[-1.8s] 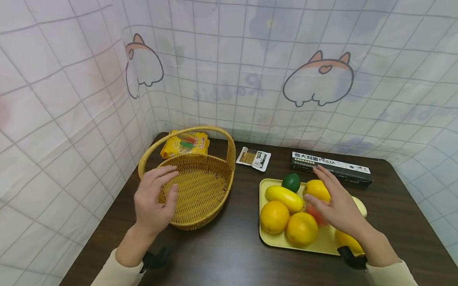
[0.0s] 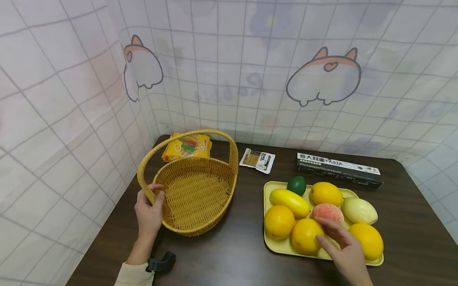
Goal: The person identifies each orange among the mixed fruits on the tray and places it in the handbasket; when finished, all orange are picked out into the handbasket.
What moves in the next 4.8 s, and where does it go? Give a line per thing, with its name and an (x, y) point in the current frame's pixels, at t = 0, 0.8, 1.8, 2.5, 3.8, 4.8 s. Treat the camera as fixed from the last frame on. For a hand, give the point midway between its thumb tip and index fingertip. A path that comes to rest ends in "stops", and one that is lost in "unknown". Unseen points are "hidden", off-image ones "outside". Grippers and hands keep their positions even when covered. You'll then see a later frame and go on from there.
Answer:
orange: (307, 236) (306, 238) (311, 222) (284, 206) (215, 203) (188, 188)
right hand: (313, 223) (302, 231) (307, 214) (282, 199) (213, 196) (187, 182)

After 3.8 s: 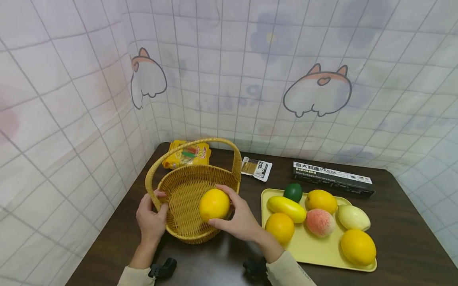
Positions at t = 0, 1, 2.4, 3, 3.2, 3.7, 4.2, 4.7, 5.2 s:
orange: (215, 206) (188, 192) (182, 193) (178, 193) (178, 193) (184, 187) stops
right hand: (213, 200) (187, 186) (181, 188) (186, 188) (187, 187) (192, 194) (205, 205) (233, 211) (281, 202)

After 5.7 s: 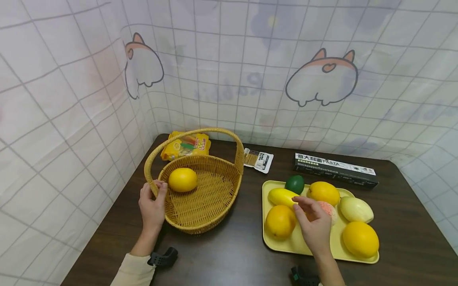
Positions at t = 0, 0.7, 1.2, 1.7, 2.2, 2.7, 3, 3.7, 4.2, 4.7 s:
orange: (280, 222) (280, 222) (279, 222) (278, 223) (279, 221) (275, 209) (260, 208) (221, 192) (206, 191) (196, 192)
right hand: (292, 199) (281, 208) (278, 215) (274, 219) (275, 216) (274, 203) (260, 200) (220, 186) (205, 187) (194, 187)

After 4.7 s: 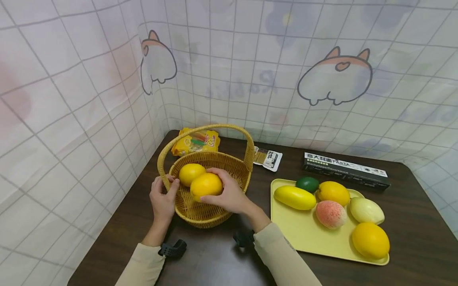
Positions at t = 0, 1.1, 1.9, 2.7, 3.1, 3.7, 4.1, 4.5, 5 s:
orange: (206, 188) (196, 204) (208, 202) stops
right hand: (204, 182) (200, 194) (212, 183) (246, 189) (277, 191) (323, 201) (355, 212) (359, 222) (361, 228)

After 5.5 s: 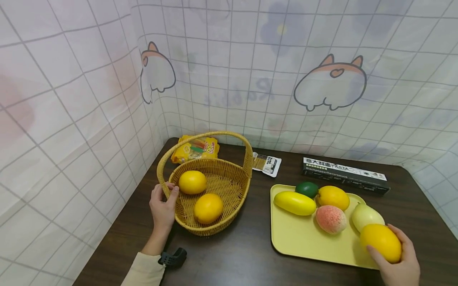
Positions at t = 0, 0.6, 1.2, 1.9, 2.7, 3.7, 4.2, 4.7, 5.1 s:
orange: (380, 243) (365, 231) (313, 217) (264, 216) (240, 197) (221, 180) (221, 181) (224, 180) (226, 180)
right hand: (372, 230) (360, 220) (308, 210) (260, 209) (238, 192) (219, 175) (218, 175) unknown

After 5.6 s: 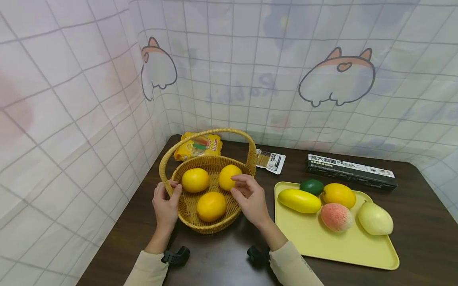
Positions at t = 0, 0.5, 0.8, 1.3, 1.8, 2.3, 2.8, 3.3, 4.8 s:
orange: (339, 195) (339, 195) (339, 195) (339, 195) (339, 195) (339, 195) (337, 195) (337, 195) (292, 175)
right hand: (232, 182) (264, 177) (294, 170) (338, 171) (355, 177) (337, 181) (332, 186) (333, 186) (289, 167)

